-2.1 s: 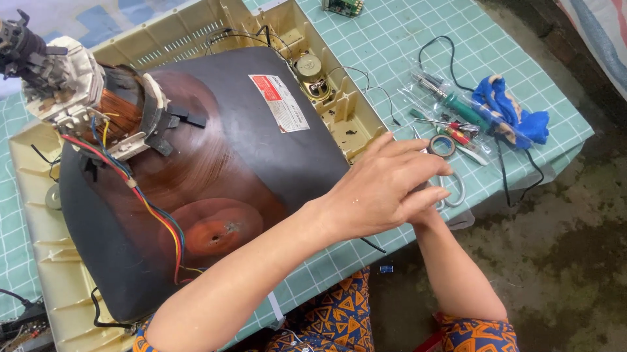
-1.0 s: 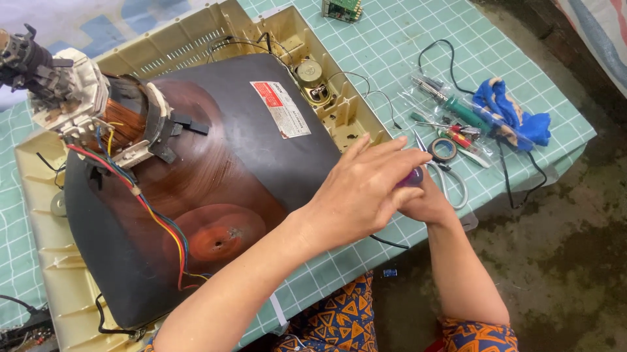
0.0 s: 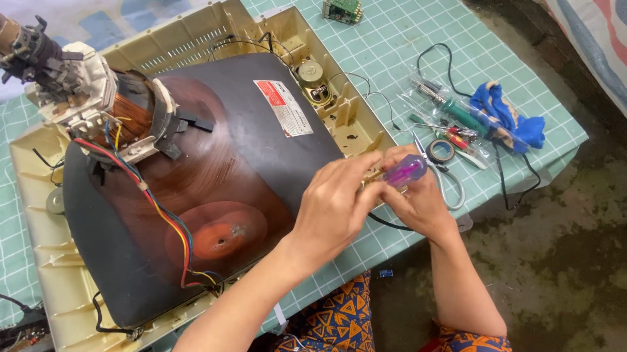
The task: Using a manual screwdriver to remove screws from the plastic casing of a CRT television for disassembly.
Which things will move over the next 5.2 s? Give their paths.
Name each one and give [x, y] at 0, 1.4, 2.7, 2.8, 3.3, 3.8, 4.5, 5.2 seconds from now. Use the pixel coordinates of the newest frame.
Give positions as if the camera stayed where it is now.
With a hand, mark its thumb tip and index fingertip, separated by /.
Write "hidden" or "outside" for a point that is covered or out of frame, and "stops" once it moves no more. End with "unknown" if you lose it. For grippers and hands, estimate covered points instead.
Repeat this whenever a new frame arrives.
purple-handled screwdriver: [400, 174] [410, 184] [449, 197] [461, 196] [449, 210] [435, 211] [437, 225] [406, 251]
black wire tie strap: [389, 224] [373, 245] [371, 233] [380, 232] [411, 220] [388, 222] [378, 245] [333, 234]
metal screw with washer: hidden [362, 198] [363, 204] [366, 205] [362, 217] [354, 220] [349, 229] hidden
left hand: [386, 184]/[381, 154] [359, 232]/[361, 220] [354, 212]/[350, 192] [361, 209]/[356, 194] [347, 213]/[352, 194] [345, 225]/[345, 208] [344, 233]/[350, 225] [291, 218]/[303, 213]
right hand: [371, 183]/[382, 167] [411, 192]/[416, 170] [544, 174]/[510, 166] [574, 171]/[535, 161] [542, 190]/[515, 185] [514, 195]/[490, 193] [525, 217]/[497, 211] [469, 255]/[443, 246]

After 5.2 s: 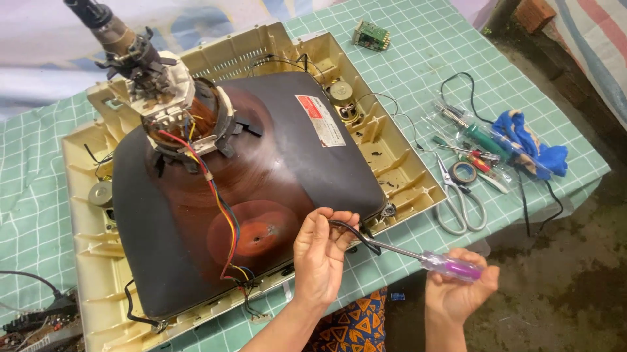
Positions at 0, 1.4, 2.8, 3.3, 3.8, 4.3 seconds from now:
purple-handled screwdriver: [429, 260] [285, 342] outside outside outside outside
black wire tie strap: [361, 238] [274, 281] hidden hidden hidden [311, 312]
metal screw with washer: hidden [248, 333] [258, 351] [254, 348] stops
left hand: [321, 219]/[332, 215] [237, 344]/[255, 327] outside/[265, 350] [251, 347]/outside [254, 345]/[258, 344] [249, 347]/[264, 336]
right hand: [494, 267]/[468, 257] [258, 339]/[257, 326] outside outside/[266, 348] outside/[258, 344] outside/[264, 345]

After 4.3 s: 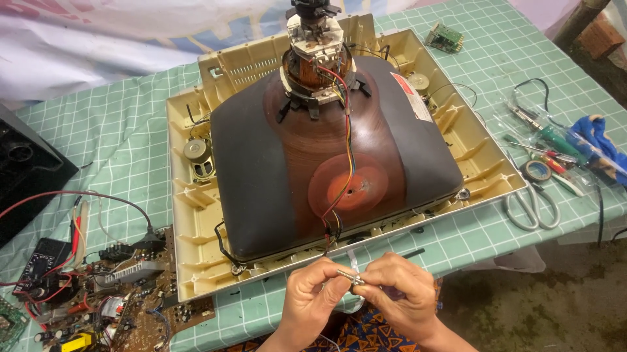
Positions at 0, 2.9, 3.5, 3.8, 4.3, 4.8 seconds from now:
purple-handled screwdriver: [388, 291] [416, 288] [424, 288] [418, 301] [414, 289] [459, 253]
black wire tie strap: [409, 255] [367, 336] [373, 331] [375, 313] [381, 318] [406, 282]
metal screw with washer: [352, 278] [320, 269] [328, 270] [318, 262] [327, 267] [367, 261]
left hand: [349, 279]/[358, 276] [315, 265]/[319, 264] [320, 265]/[327, 265] [317, 261]/[322, 259] [324, 265]/[328, 264] [362, 264]/[368, 260]
right hand: [355, 288]/[362, 280] [531, 308]/[523, 324] [552, 308]/[528, 323] [496, 346]/[492, 335] [511, 305]/[496, 306] [559, 244]/[526, 229]

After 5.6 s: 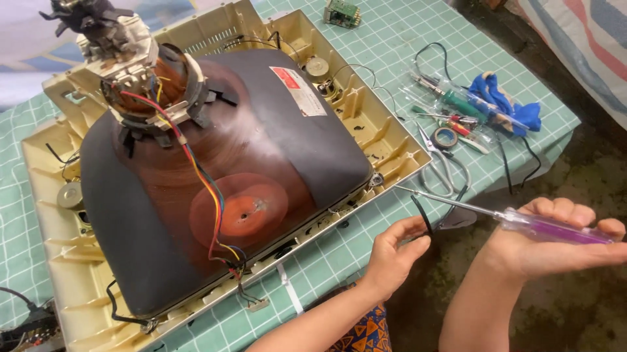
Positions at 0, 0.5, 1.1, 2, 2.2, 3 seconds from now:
purple-handled screwdriver: [511, 219] [463, 179] [439, 167] [414, 159] [412, 152] [397, 147]
black wire tie strap: [430, 229] [442, 197] [422, 181] [406, 183] [413, 203] [380, 220]
metal screw with washer: [403, 189] [394, 176] [378, 171] [367, 169] [367, 170] [372, 172]
left hand: [426, 240]/[423, 219] [423, 211]/[419, 194] [414, 200]/[412, 187] [408, 197]/[408, 184] [409, 199]/[408, 184] [357, 260]/[357, 245]
right hand: [626, 252]/[603, 225] [551, 181]/[528, 165] [505, 164]/[490, 151] [434, 162]/[420, 148] [436, 148]/[421, 137] [393, 151]/[396, 121]

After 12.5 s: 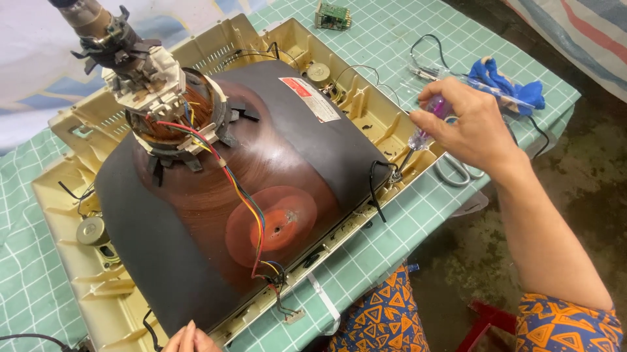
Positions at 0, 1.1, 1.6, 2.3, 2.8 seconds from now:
right hand: [414, 114]/[423, 102] [403, 126]/[405, 101] [413, 113]/[443, 109] [410, 124]/[427, 115] [408, 122]/[416, 118]

